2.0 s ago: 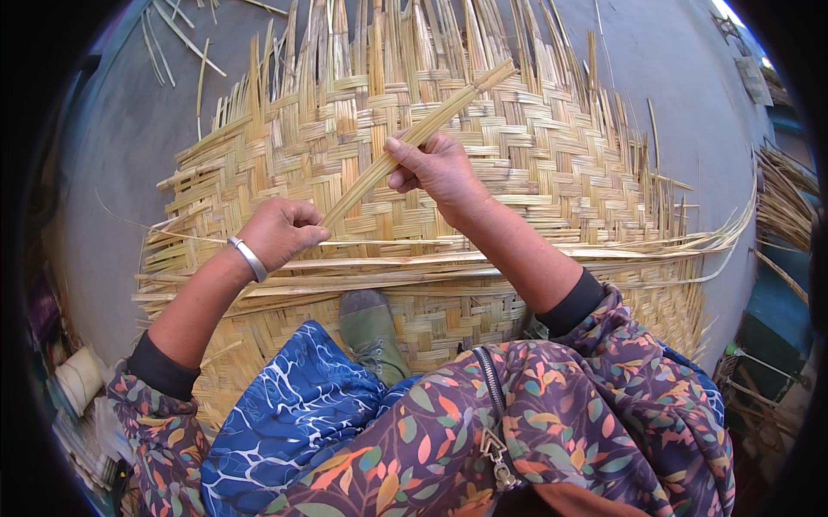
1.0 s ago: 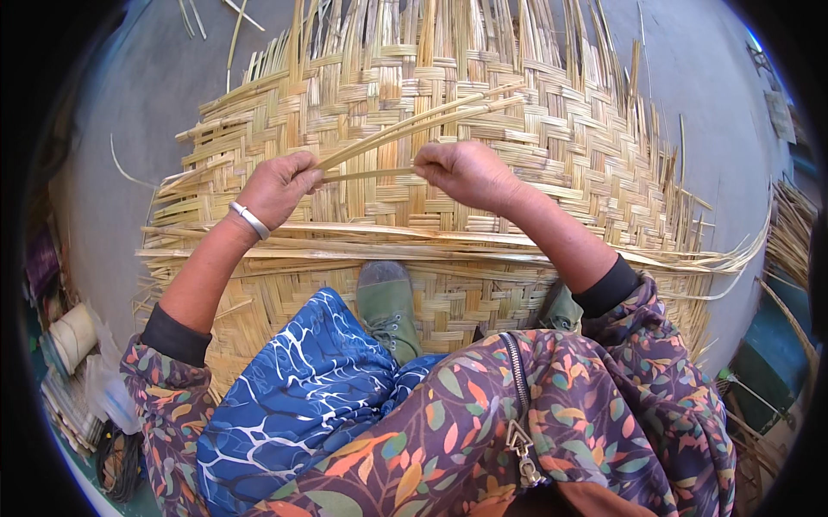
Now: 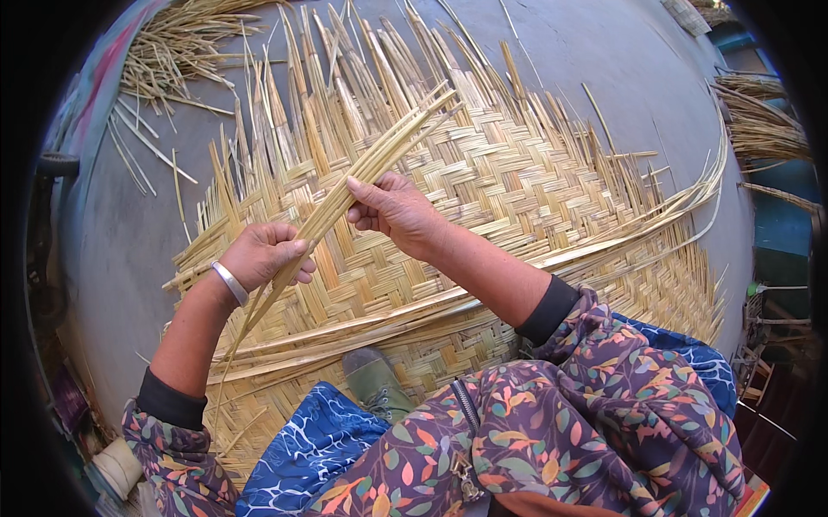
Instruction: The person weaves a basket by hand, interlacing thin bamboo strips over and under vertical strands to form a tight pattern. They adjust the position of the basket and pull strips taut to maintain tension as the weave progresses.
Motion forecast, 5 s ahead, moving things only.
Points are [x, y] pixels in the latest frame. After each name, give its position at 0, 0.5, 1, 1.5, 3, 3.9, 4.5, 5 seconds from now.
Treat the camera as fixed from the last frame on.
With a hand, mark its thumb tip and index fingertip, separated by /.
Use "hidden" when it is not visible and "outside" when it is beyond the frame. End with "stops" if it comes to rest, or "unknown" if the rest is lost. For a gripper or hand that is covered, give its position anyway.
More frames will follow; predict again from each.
bundle of bamboo strips: [339, 202] [344, 192] [261, 160] [259, 148] [307, 144] [303, 150] [302, 154] [298, 161]
left hand: [305, 241]/[307, 251] [325, 222]/[325, 228] [261, 184]/[264, 186] [268, 168]/[273, 170] [317, 119]/[322, 119] [309, 123]/[316, 121] [309, 121]/[316, 121] [304, 125]/[311, 124]
right hand: [354, 179]/[346, 193] [370, 162]/[365, 174] [315, 126]/[316, 118] [313, 83]/[322, 73] [372, 66]/[368, 78] [376, 88]/[380, 86] [364, 89]/[369, 89] [347, 86]/[350, 84]

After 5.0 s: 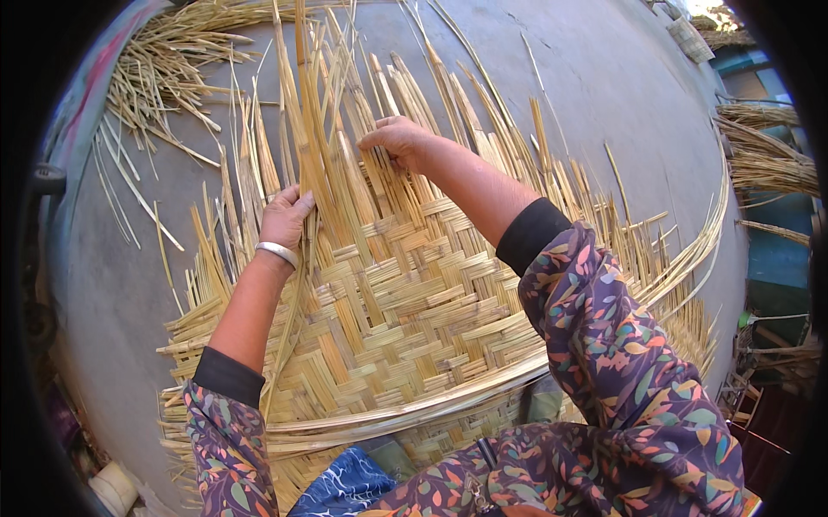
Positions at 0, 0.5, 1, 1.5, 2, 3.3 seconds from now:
bundle of bamboo strips: [308, 230] [312, 228] [311, 222] [310, 223] [321, 216] [340, 158]
left hand: [312, 190]/[320, 188] [313, 191]/[319, 188] [315, 191]/[323, 186] [317, 189]/[324, 186] [321, 187]/[327, 189] [327, 188]/[337, 185]
right hand: [358, 146]/[360, 141] [380, 63]/[347, 84] [359, 96]/[334, 131] [360, 109]/[340, 126] [401, 80]/[377, 96] [361, 110]/[356, 117]

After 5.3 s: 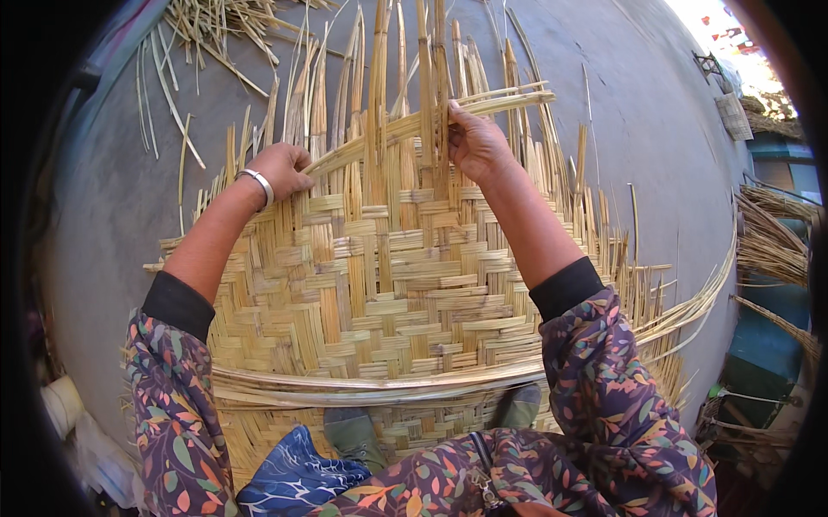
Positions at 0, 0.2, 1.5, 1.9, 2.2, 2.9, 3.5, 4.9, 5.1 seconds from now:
bundle of bamboo strips: [369, 142] [365, 145] [402, 164] [399, 163] [399, 164] stops
left hand: [308, 184]/[304, 176] [299, 177]/[292, 175] [329, 156]/[328, 157] [332, 149]/[328, 149] [332, 157]/[329, 156] [351, 157]/[350, 155] [353, 148]/[352, 145] [358, 144]/[354, 144] [360, 147]/[357, 147]
right hand: [450, 102]/[445, 106] [453, 107]/[451, 110] [500, 165]/[495, 169] [501, 165]/[495, 169] [502, 165]/[496, 170] [499, 162]/[494, 166] [424, 160]/[423, 162] [395, 152]/[396, 148] [396, 151]/[398, 148]

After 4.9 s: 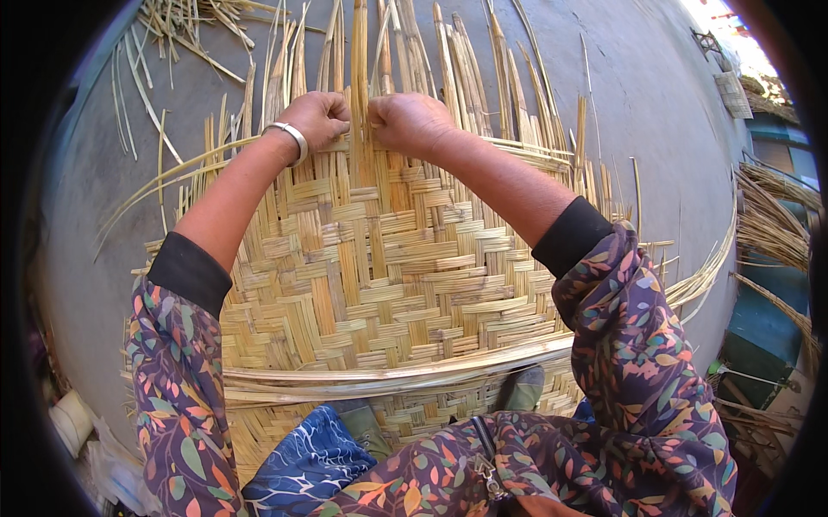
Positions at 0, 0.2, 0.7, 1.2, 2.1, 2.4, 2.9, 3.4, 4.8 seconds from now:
bundle of bamboo strips: [379, 143] [381, 143] [384, 143] [377, 141] [432, 140] [457, 150] [368, 154] [361, 152] [398, 151]
left hand: [345, 125]/[340, 125] [347, 127]/[344, 128] [343, 130]/[346, 116] [341, 133]/[334, 129] [306, 131]/[309, 131] [331, 135]/[331, 129] [348, 143]/[341, 149] [303, 145]/[305, 145] [318, 155]/[302, 157]
right hand: [384, 130]/[384, 127] [385, 130]/[387, 126] [383, 129]/[381, 122] [370, 141]/[365, 131] [339, 144]/[337, 138] [363, 147]/[361, 141] [382, 155]/[376, 146] [379, 150]/[380, 148] [472, 147]/[476, 138]

